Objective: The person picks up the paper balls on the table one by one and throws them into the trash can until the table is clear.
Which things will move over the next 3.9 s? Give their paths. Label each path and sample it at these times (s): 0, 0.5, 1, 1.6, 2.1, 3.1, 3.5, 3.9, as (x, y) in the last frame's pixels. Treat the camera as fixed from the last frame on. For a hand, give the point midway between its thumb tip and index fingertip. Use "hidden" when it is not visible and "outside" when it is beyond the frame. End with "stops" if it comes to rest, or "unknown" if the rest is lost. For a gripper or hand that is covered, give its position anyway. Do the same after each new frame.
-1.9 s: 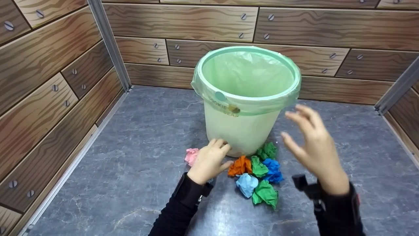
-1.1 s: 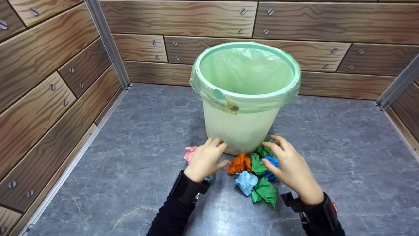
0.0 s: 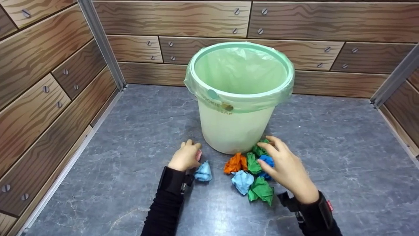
pink crumpled paper ball: (198, 155) (200, 156) (200, 153) (210, 148) (224, 146) hidden hidden hidden
left hand: (203, 160) (205, 161) (205, 156) (216, 149) (232, 150) (263, 83) (259, 116) (243, 141)

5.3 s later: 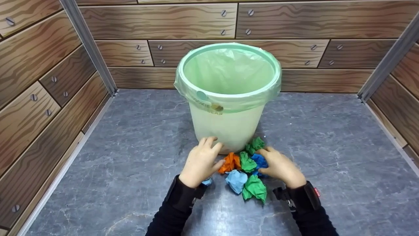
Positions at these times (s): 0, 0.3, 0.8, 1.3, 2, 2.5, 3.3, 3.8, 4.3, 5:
dark blue crumpled paper ball: (259, 164) (258, 165) (258, 164) (265, 159) (274, 154) (272, 133) hidden hidden hidden hidden
left hand: (229, 155) (228, 155) (228, 156) (229, 157) (228, 158) (227, 157) (227, 158) (226, 158) (226, 158) (219, 156)
right hand: (262, 164) (261, 165) (261, 165) (268, 158) (276, 154) (280, 133) (267, 78) (274, 107) (267, 140) (266, 146)

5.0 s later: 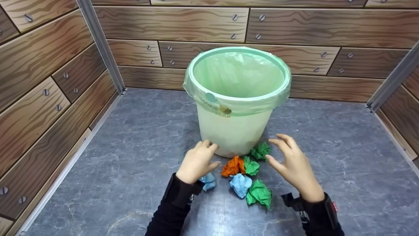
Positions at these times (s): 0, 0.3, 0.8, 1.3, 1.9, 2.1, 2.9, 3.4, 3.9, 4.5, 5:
light blue crumpled paper ball: (208, 182) (208, 182) (212, 179) (212, 178) (214, 168) (216, 160) (222, 148) (234, 141) (253, 97) hidden hidden
left hand: (224, 159) (218, 165) (217, 181) (216, 184) (219, 171) (223, 164) (232, 151) (245, 141) (259, 99) (257, 91) (242, 122)
right hand: (273, 151) (270, 152) (268, 154) (267, 155) stops

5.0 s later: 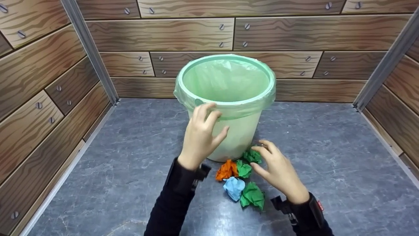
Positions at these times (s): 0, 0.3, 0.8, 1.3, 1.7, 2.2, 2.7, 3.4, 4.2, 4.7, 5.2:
light blue crumpled paper ball: (234, 188) (234, 188) (234, 188) (234, 188) (234, 188) (234, 188) (229, 187) (229, 189) (233, 186) (252, 167) (265, 160)
left hand: (231, 125) (229, 148) (225, 156) (225, 158) (225, 158) (224, 159) stops
right hand: (257, 158) (256, 159) (255, 159) (254, 160) (246, 166) (234, 181) (231, 186) (230, 190) (233, 187) (250, 169) (262, 162)

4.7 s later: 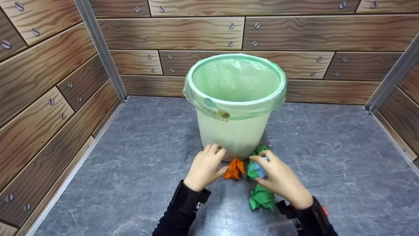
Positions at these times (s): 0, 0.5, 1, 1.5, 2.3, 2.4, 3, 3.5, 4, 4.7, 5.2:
light blue crumpled paper ball: (260, 168) (274, 161) (278, 158) (297, 99) hidden hidden hidden hidden hidden hidden hidden
left hand: (231, 162) (232, 162) (231, 163) (231, 163) (231, 163) (230, 163) (230, 162) (231, 161) (230, 159) (252, 177) (272, 198)
right hand: (258, 170) (270, 163) (273, 159) (293, 99) (265, 80) (266, 81) (278, 113) (275, 138) (273, 145) stops

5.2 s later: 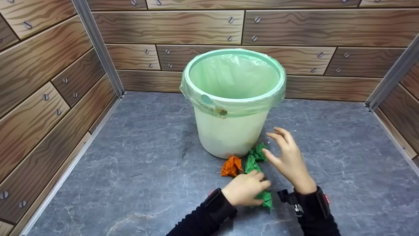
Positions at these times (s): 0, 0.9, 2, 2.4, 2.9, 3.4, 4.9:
large green crumpled paper ball: (264, 197) (266, 200) (227, 157) (232, 147) (236, 96) (226, 68) hidden
left hand: (269, 196) (272, 200) (235, 158) (239, 147) (244, 98) (236, 70) (233, 147)
right hand: (270, 145) (269, 146) (267, 147) (266, 148) (264, 149) stops

